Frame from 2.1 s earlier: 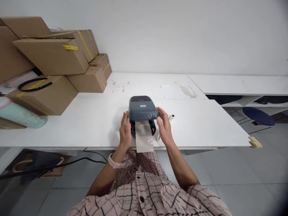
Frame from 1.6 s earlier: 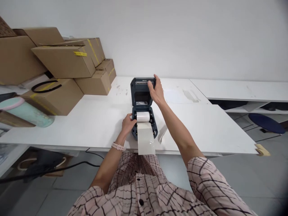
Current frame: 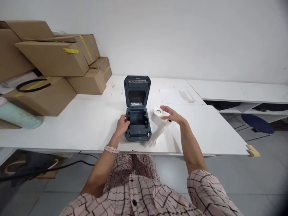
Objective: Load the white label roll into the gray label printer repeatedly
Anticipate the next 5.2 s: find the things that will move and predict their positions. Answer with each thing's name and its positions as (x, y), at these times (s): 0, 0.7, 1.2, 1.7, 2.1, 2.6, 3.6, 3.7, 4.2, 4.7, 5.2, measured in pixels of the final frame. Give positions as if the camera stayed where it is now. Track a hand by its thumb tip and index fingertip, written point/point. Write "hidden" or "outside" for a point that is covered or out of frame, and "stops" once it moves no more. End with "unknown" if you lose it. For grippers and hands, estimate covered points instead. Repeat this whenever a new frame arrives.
gray label printer: (137, 109) (138, 108) (138, 110) (138, 109) (137, 109) (137, 114) (138, 122) (138, 121) (137, 122) (138, 122) (137, 112)
small white label roll: (169, 121) (138, 115) (134, 123) (137, 122) stops
left hand: (128, 122)/(128, 116) (129, 122)/(128, 116) (130, 121)/(128, 116) (133, 120)/(130, 113) (134, 123)/(129, 116) (130, 135)/(124, 127) (128, 141)/(126, 143) (132, 144)/(132, 152) (135, 144)/(131, 154) (126, 133)/(124, 124) (132, 120)/(128, 112)
right hand: (163, 119)/(161, 108) (139, 119)/(135, 115) (136, 129)/(133, 127) (136, 135)/(132, 132) (143, 124)/(141, 119) (156, 88)/(146, 85) (144, 129)/(150, 119) (145, 128)/(150, 119) (138, 133)/(136, 123) (147, 133)/(150, 122) (145, 102)/(146, 94)

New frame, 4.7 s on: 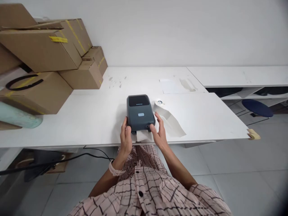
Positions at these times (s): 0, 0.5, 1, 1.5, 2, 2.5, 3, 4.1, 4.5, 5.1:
gray label printer: (140, 113) (138, 103) (138, 101) stops
large white label roll: (159, 105) (159, 105) (159, 105) (159, 105) (159, 105) (157, 104) (138, 106) (139, 109) stops
small white label roll: (139, 114) (139, 114) (140, 114) (201, 112) (169, 111) stops
left hand: (128, 125)/(126, 116) (134, 112)/(128, 104) (130, 114)/(128, 103) (129, 114)/(129, 104) (130, 114)/(127, 103) (130, 114)/(127, 103) (130, 114)/(126, 103) (129, 113)/(128, 104) stops
right hand: (151, 124)/(153, 113) (146, 92)/(146, 83) (137, 116)/(133, 115) (200, 115)/(200, 108) (173, 109)/(170, 100) (158, 107)/(155, 100) (137, 113)/(133, 104) (139, 131)/(135, 123) (135, 133)/(132, 121) (135, 137)/(133, 123)

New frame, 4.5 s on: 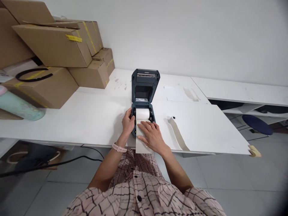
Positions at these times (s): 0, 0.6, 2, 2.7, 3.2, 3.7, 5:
gray label printer: (144, 105) (144, 105) (144, 117) (143, 118) (145, 119) (144, 120) (143, 106)
left hand: (133, 116)/(132, 108) (133, 116)/(132, 108) (137, 120)/(129, 114) (136, 138)/(132, 135) (139, 145)/(137, 154) (132, 126)/(130, 119) (133, 118)/(133, 112)
right hand: (137, 137)/(136, 124) (137, 142)/(136, 127) (152, 123)/(157, 113) (152, 125)/(155, 116) (148, 129)/(152, 116) (152, 130)/(155, 119) (152, 82)/(160, 71)

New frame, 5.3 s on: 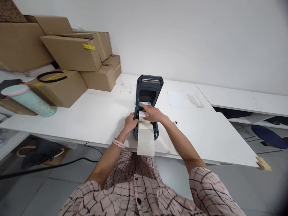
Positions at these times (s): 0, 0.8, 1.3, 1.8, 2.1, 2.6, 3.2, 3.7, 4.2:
large white label roll: (144, 116) (170, 107) (169, 110) stops
small white label roll: (175, 123) (175, 123) (175, 123) (160, 114) (143, 120) stops
left hand: (136, 120)/(136, 114) (136, 120)/(136, 114) (136, 120)/(136, 114) (136, 120)/(136, 114) (137, 120)/(136, 114) (137, 120)/(136, 114) (141, 119)/(137, 112) stops
right hand: (144, 117)/(140, 105) (170, 109)/(170, 100) (175, 117)/(175, 108) (160, 120)/(155, 115) (144, 121)/(140, 117) (144, 129)/(140, 127) (146, 135)/(141, 131) stops

